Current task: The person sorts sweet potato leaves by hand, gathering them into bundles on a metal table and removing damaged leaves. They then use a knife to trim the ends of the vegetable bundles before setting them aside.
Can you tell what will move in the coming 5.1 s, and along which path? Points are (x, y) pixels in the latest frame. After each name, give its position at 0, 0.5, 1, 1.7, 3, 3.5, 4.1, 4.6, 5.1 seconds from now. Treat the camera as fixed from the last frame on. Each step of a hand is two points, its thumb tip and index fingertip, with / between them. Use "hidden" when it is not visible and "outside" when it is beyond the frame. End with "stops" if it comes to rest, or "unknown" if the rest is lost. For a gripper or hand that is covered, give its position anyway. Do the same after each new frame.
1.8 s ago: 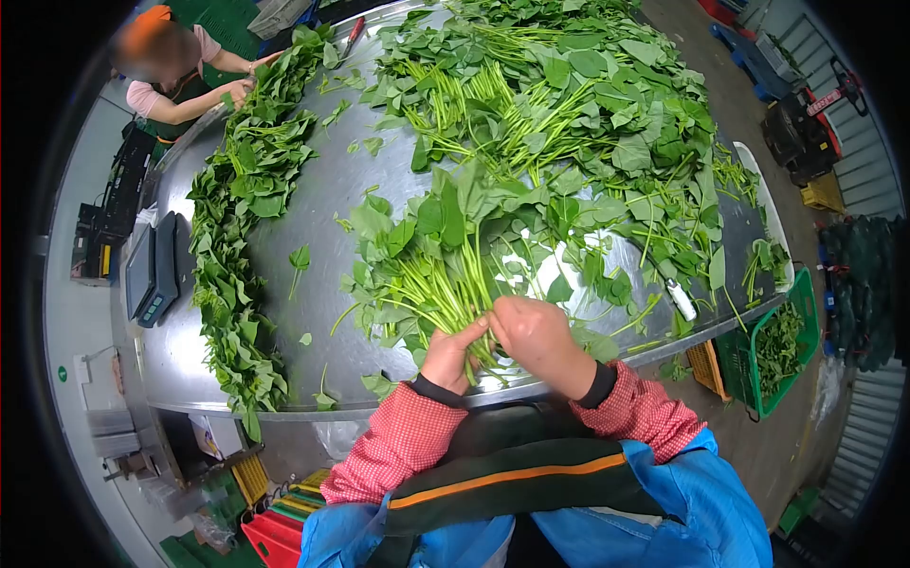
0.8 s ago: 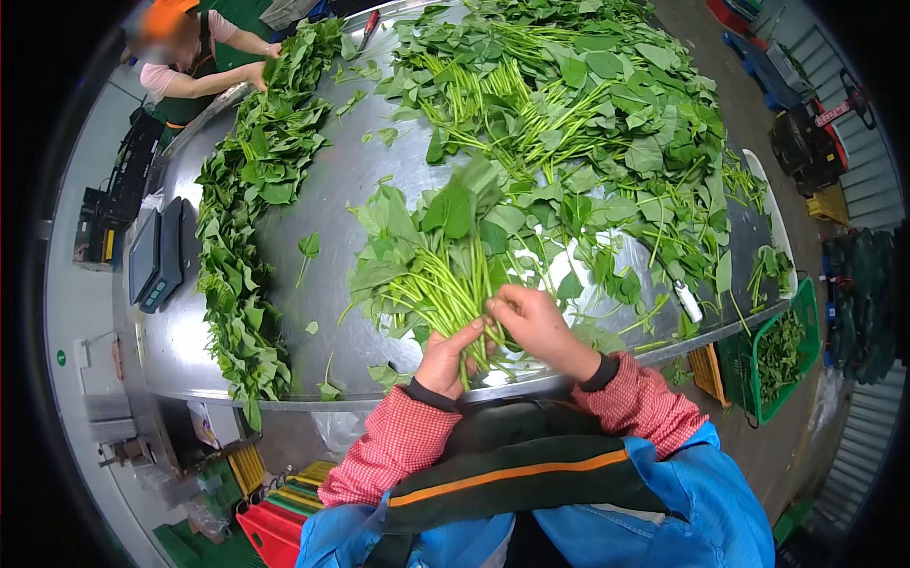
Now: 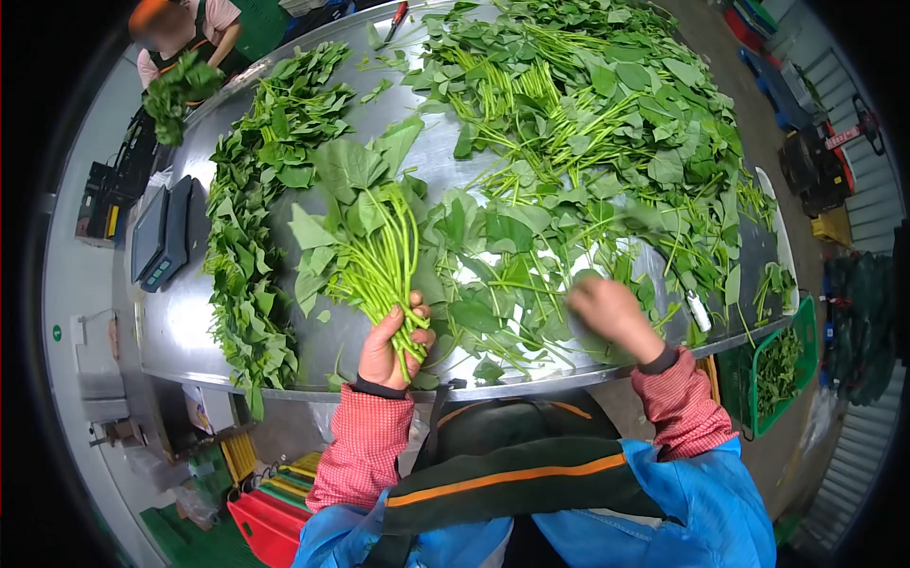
bundle of sweet potato leaves: (370, 244) (412, 251) (403, 255) (311, 200) (320, 211) stops
thick bunch of sweet potato leaves: hidden hidden hidden hidden (614, 113) (606, 104) (676, 142) (693, 196) (616, 242)
left hand: (398, 311)/(416, 301) (400, 338)/(406, 339) (310, 306)/(325, 300) (416, 318)/(417, 300) (435, 291)/(430, 268) (434, 289)/(429, 268) (553, 178)/(551, 139) (482, 249)/(474, 233) (639, 271)/(614, 185)
right hand: (572, 296)/(579, 296) (423, 356)/(427, 325) (349, 296)/(306, 274) (284, 220)/(281, 190) (594, 149)/(572, 113) (612, 117)/(594, 93) (655, 117)/(666, 70) (684, 203)/(704, 162) (616, 222)/(607, 199)

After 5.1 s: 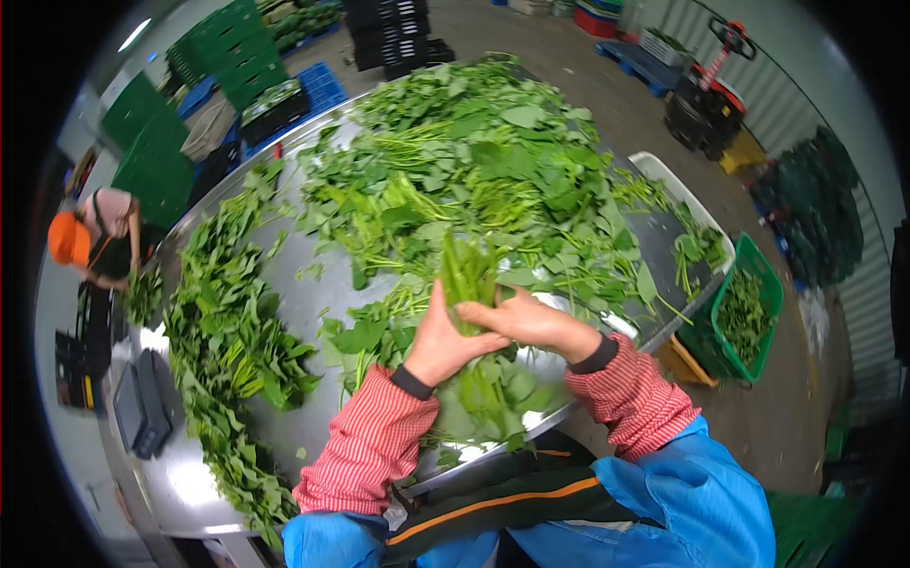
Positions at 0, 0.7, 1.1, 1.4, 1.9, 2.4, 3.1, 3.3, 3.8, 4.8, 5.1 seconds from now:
thick bunch of sweet potato leaves: (476, 327) (497, 355) (510, 361) (508, 367) (541, 363) (501, 352) (488, 332) (467, 282) (445, 340) (364, 375) (364, 375)
white-handled knife: (614, 322) (618, 312) (551, 305) (529, 317) (534, 323) (576, 291) (602, 300) stops
small bundle of sweet potato leaves: hidden hidden hidden hidden hidden hidden hidden hidden hidden (408, 350) (440, 339)
left hand: (505, 341)/(462, 278) (488, 343)/(489, 333) (499, 350)/(493, 330) (497, 353)/(490, 334) (529, 357)/(524, 334) (487, 328)/(480, 302) (440, 283)/(439, 271) (441, 300)/(399, 277) (446, 392)/(405, 362) (375, 403)/(377, 400) (359, 419)/(341, 404)
right hand: (462, 316)/(459, 293) (620, 322)/(623, 312) (567, 340)/(570, 320) (555, 338)/(552, 320) (561, 326)/(563, 322) (595, 310)/(598, 308) (525, 315)/(530, 262) (521, 295)/(531, 261) (485, 339)/(510, 312) (425, 373)/(439, 362) (454, 346)/(454, 348)

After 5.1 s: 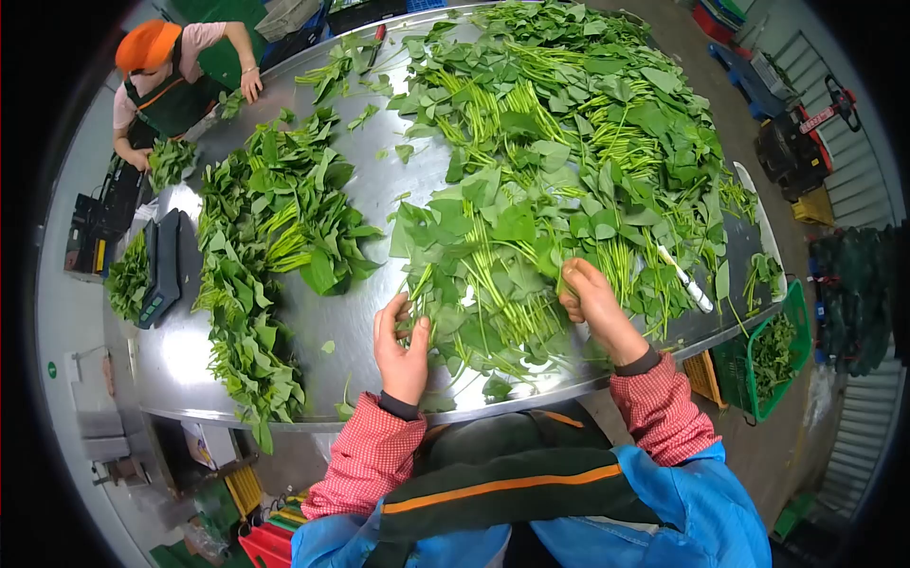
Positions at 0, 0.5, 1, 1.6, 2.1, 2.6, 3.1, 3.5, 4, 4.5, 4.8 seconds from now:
small bundle of sweet potato leaves: (547, 258) (466, 281) (432, 266) (395, 275) (410, 271) (308, 250) (371, 285) (411, 271) (438, 285) (324, 263) (343, 271)
left hand: (429, 323)/(410, 300) (464, 288)/(475, 287) (437, 318)/(448, 315) (411, 310)/(428, 307) (433, 303)/(446, 303) (357, 297)/(366, 303) (397, 309)/(407, 316) (450, 311)/(453, 314) (460, 324)/(469, 317) (361, 294)/(354, 288) (371, 300)/(376, 289)
right hand: (563, 270)/(558, 273) (511, 321)/(508, 326) (473, 337)/(478, 323) (489, 295)/(509, 289) (462, 329)/(473, 325) (446, 398)/(456, 386) (534, 273)/(536, 274) (520, 279)/(520, 279) (452, 366)/(449, 351) (502, 319)/(500, 310) (459, 352)/(468, 327)

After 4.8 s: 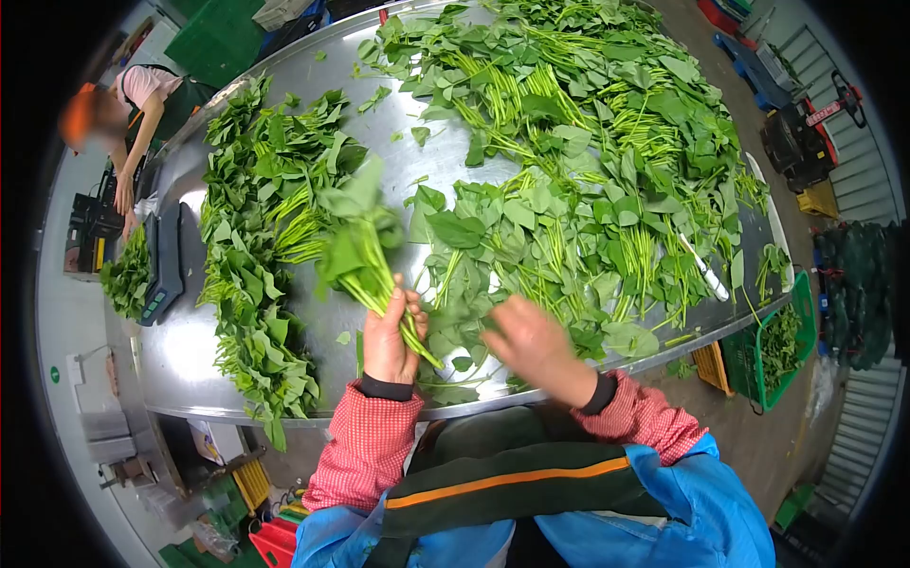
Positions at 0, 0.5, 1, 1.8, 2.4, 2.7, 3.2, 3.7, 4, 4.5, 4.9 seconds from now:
small bundle of sweet potato leaves: (365, 258) (408, 280) (455, 243) (440, 253) (366, 236) (396, 236) (388, 238) (421, 249) (415, 219) (463, 229) (430, 228)
left hand: (397, 289)/(400, 277) (429, 302)/(436, 306) (492, 267)/(478, 267) (476, 289)/(470, 288) (420, 277)/(407, 276) (458, 292)/(445, 288) (425, 281)/(418, 272) (446, 274)/(452, 277) (462, 259)/(459, 261) (513, 260)/(505, 258) (469, 253)/(469, 258)
right hand: (489, 342)/(498, 316) (601, 247)/(602, 236) (533, 309)/(535, 263) (502, 326)/(516, 315) (509, 353)/(526, 347) (473, 301)/(482, 305) (534, 325)/(552, 303) (573, 265)/(581, 268) (591, 248)/(602, 254) (549, 303)/(565, 302) (552, 351)/(556, 330)

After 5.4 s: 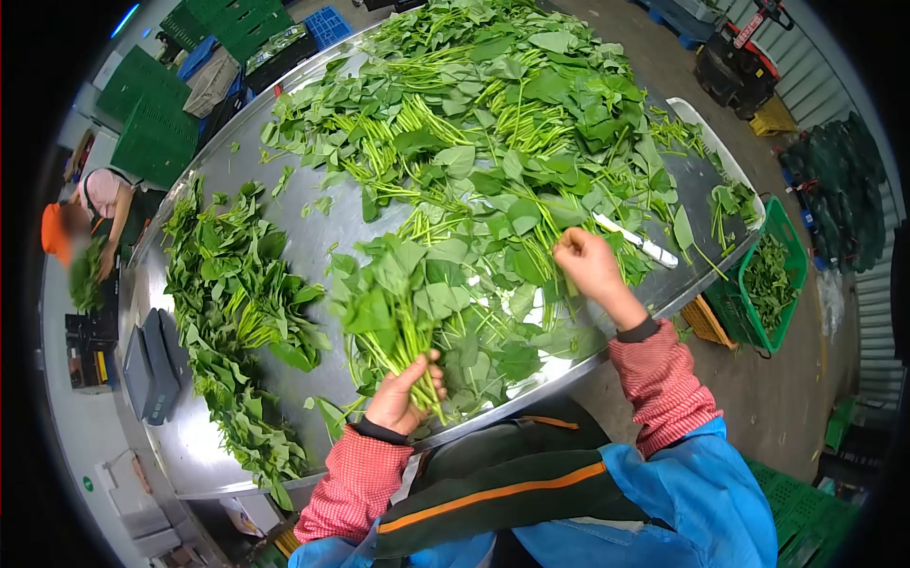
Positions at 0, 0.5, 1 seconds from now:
small bundle of sweet potato leaves: (391, 319) (380, 288) (460, 264)
left hand: (419, 353)/(433, 352) (422, 318)/(419, 303) (471, 328)/(452, 302)
right hand: (559, 250)/(565, 255) (531, 289)/(540, 284) (518, 263)/(521, 242)

